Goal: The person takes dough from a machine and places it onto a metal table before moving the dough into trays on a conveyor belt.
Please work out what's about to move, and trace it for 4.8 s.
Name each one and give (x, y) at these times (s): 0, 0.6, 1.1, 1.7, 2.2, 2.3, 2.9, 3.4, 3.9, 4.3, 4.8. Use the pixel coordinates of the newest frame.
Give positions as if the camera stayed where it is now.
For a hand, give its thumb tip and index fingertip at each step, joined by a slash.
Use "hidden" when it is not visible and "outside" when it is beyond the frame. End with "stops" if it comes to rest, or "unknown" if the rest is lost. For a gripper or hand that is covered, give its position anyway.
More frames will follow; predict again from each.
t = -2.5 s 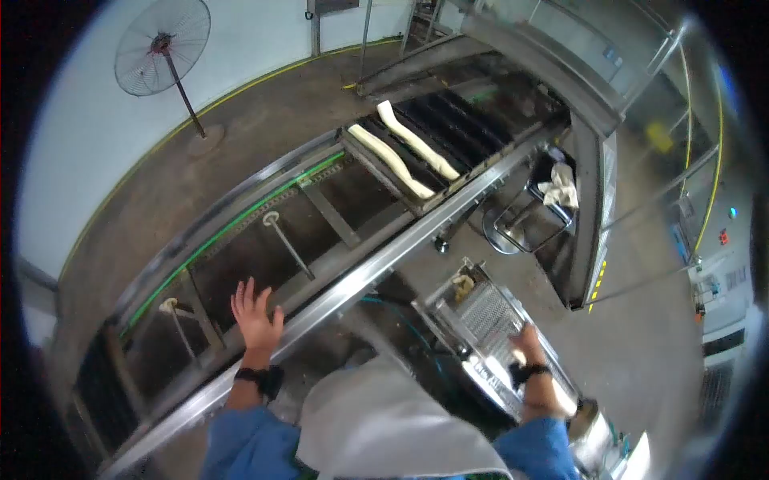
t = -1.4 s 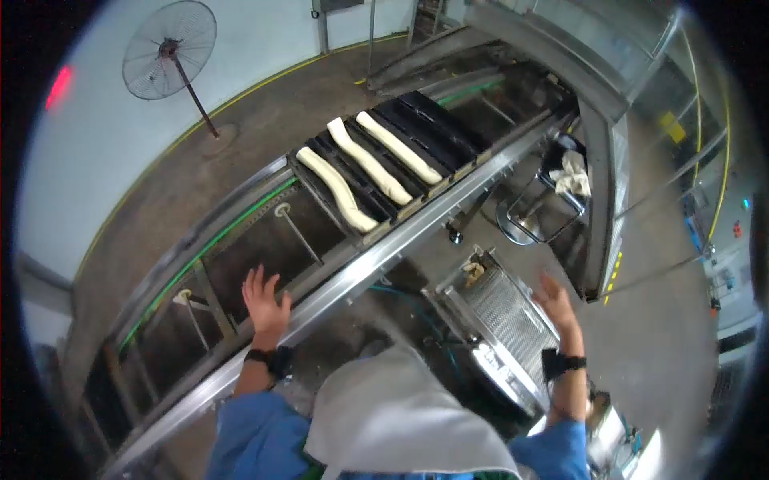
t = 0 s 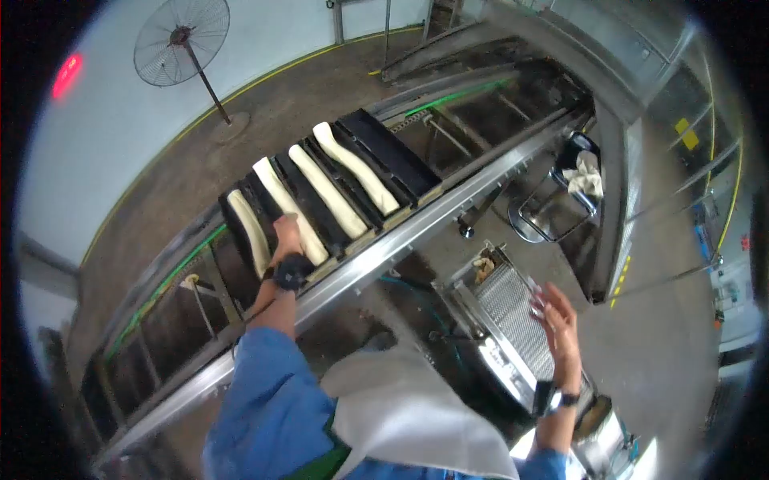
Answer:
pale dough log: (288, 210) (263, 228) (263, 228) (263, 228) (263, 228) (263, 228) hidden hidden hidden hidden hidden
pale dough log: (327, 191) (327, 191) (272, 208) (274, 208) (272, 209) (272, 209) hidden hidden hidden hidden hidden
pale dough log: (357, 168) (329, 181) (309, 197) (309, 197) (309, 197) (309, 197) hidden hidden hidden hidden hidden
pale dough log: hidden (594, 398) (596, 397) (577, 307) (341, 175) (341, 175) hidden hidden hidden hidden hidden
left hand: (297, 219)/(291, 215) (345, 182)/(338, 184) (284, 234)/(269, 237) (308, 228)/(278, 245) (307, 224)/(279, 223) (314, 215)/(287, 205) (450, 226)/(468, 204) (448, 240)/(468, 234) (451, 242)/(466, 233) stops
right hand: (548, 309)/(548, 288) (567, 351)/(574, 344) (573, 383)/(583, 375) (606, 299)/(606, 282) (546, 292)/(525, 238) (551, 293)/(544, 265) (512, 446)/(548, 449) (521, 432)/(552, 434) (523, 430)/(554, 431) (521, 437)/(553, 438) (524, 440)/(554, 444)

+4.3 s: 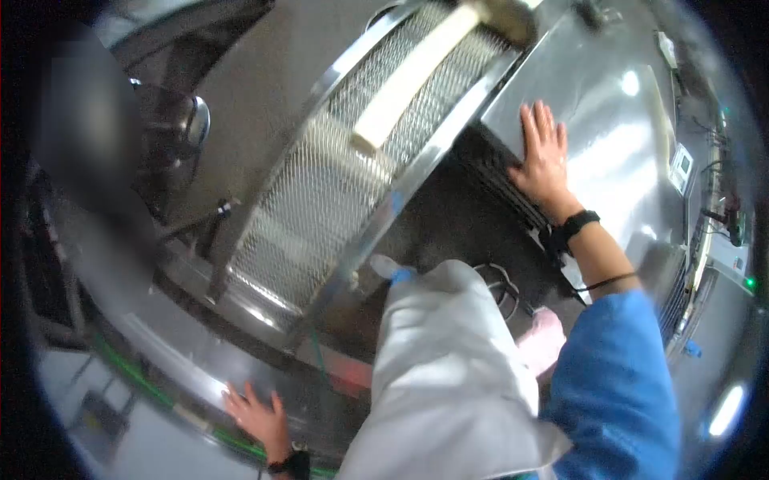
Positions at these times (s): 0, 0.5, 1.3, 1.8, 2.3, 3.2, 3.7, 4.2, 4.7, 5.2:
pale dough log: (411, 74) (411, 74) (394, 130) (480, 202) (641, 236) (590, 112) (583, 161) (608, 156) stops
pale dough log: hidden hidden (554, 64) (554, 64) (554, 64) (415, 86) (374, 140) (349, 220) (521, 245) (599, 182)
left hand: (271, 398)/(246, 385) (274, 399)/(245, 387) (350, 253)/(315, 226) (488, 229)/(451, 192) (631, 297)/(642, 269) (379, 211)/(352, 181) (369, 223)/(358, 203) (347, 309)/(324, 305) (567, 333)/(552, 300) (536, 229)/(514, 175)
right hand: (518, 164)/(529, 108) (527, 167)/(542, 109) (543, 170)/(554, 123) (581, 206)/(565, 162) (649, 244)/(654, 230) (606, 159)/(611, 134) (610, 208)/(612, 187) (608, 195)/(608, 182) (586, 267)/(603, 243) (618, 240)/(640, 220)

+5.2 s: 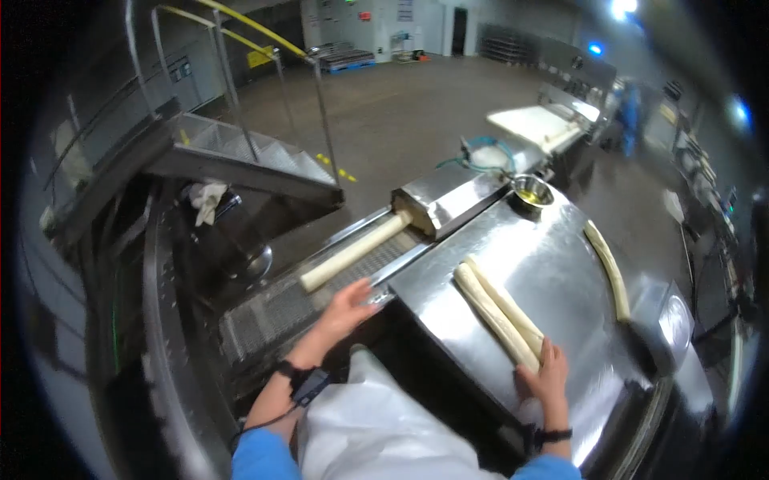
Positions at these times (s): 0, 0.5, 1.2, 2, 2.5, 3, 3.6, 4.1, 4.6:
pale dough log: (508, 306) (508, 306) (508, 306) (508, 306) (508, 306) (508, 306) (508, 306) (485, 282) (343, 298)
pale dough log: (495, 319) (485, 300) (485, 300) (485, 300) (485, 300) (485, 300) (485, 300) (472, 297) (305, 324)
pale dough log: (354, 252) (349, 255) (322, 290) (470, 312) (469, 306) (469, 306) (469, 306) (467, 303) (355, 309)
pale dough log: hidden hidden (360, 247) (360, 247) (360, 245) (352, 264) (294, 305) (101, 364) (118, 450)
left hand: (372, 305)/(366, 278) (303, 303)/(298, 282) (286, 335)/(275, 322) (403, 285)/(433, 290) (329, 289)/(313, 268) (334, 305)/(329, 283) (277, 310)/(292, 313) (109, 352)/(114, 346) (119, 416)/(125, 434)
right hand: (525, 367)/(547, 339) (513, 359)/(526, 333) (506, 361)/(520, 344) (490, 365)/(508, 340) (513, 362)/(538, 338) (488, 361)/(490, 322) (482, 375)/(482, 345) (483, 367)/(485, 340) (320, 286)/(319, 278)

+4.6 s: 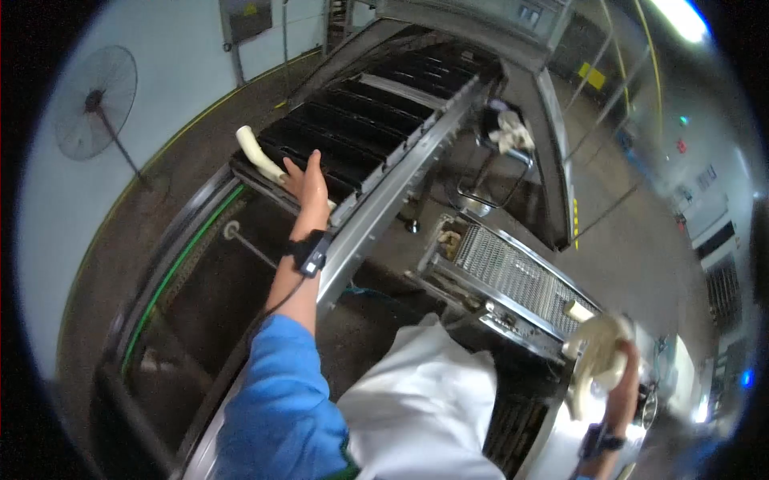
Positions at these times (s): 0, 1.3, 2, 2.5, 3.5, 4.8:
pale dough log: (613, 354) (359, 127) (359, 127) (359, 127) (359, 127) hidden
pale dough log: (598, 344) (325, 130) (333, 124) (368, 125) (389, 124) hidden
pale dough log: (584, 356) (303, 163) (309, 154) (309, 154) (309, 154) hidden
pale dough log: (263, 161) (269, 187) (269, 187) (269, 187) (269, 187) hidden
pale dough log: (579, 312) (575, 281) (455, 83) (394, 114) (394, 114) hidden
pale dough log: hidden hidden hidden hidden (594, 207) (636, 289)
left hand: (316, 152)/(284, 162) (332, 155)/(332, 160) (356, 121)/(347, 130) (361, 110)/(351, 113) (478, 137)/(481, 129) (497, 149)/(495, 142)
right hand: (626, 341)/(618, 331) (535, 259)/(539, 249) (580, 92)/(563, 73) (568, 156)/(561, 149) (570, 205)/(573, 198) (616, 280)/(621, 281)

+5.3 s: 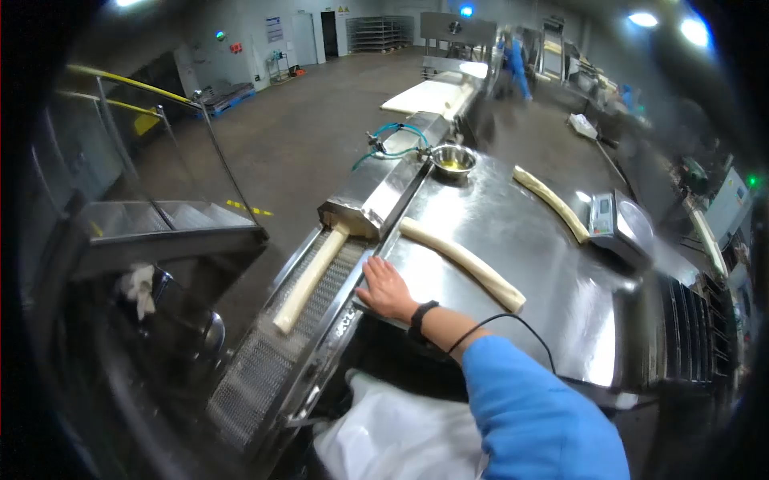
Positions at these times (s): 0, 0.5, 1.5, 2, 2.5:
pale dough log: (310, 278) (296, 293) (473, 262) stops
pale dough log: hidden hidden (291, 289) (291, 289) (300, 305)

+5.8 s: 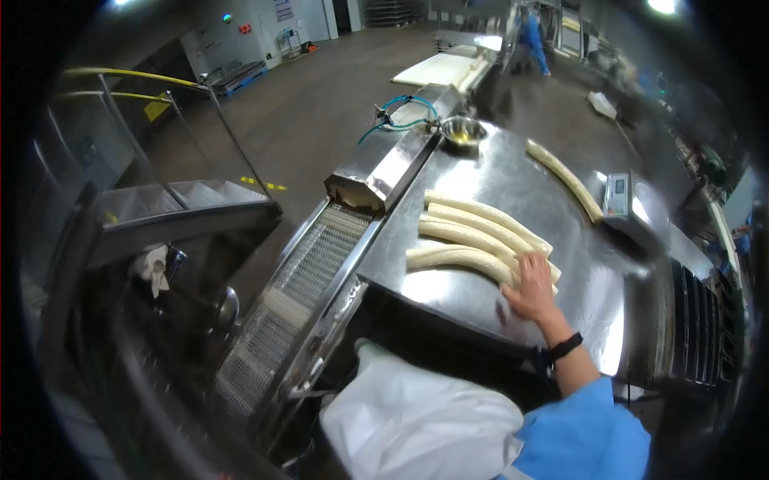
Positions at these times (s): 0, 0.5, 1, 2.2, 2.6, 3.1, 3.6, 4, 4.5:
pale dough log: hidden (345, 214) (345, 214) (345, 214) (345, 214) (279, 307) (280, 344) (333, 321) (457, 269)
left hand: outside/(230, 479) outside/(230, 479) outside outside (249, 387)/(230, 374) (276, 339)/(261, 329) (266, 393)/(251, 388) (349, 345)/(342, 336) (357, 284)/(340, 266)
right hand: (507, 284)/(518, 259) (468, 255)/(485, 211) (464, 260)/(477, 213) (511, 280)/(547, 238) (497, 274)/(497, 220) (495, 295)/(500, 240) (507, 288)/(518, 243) (454, 321)/(444, 280) (497, 289)/(500, 267)

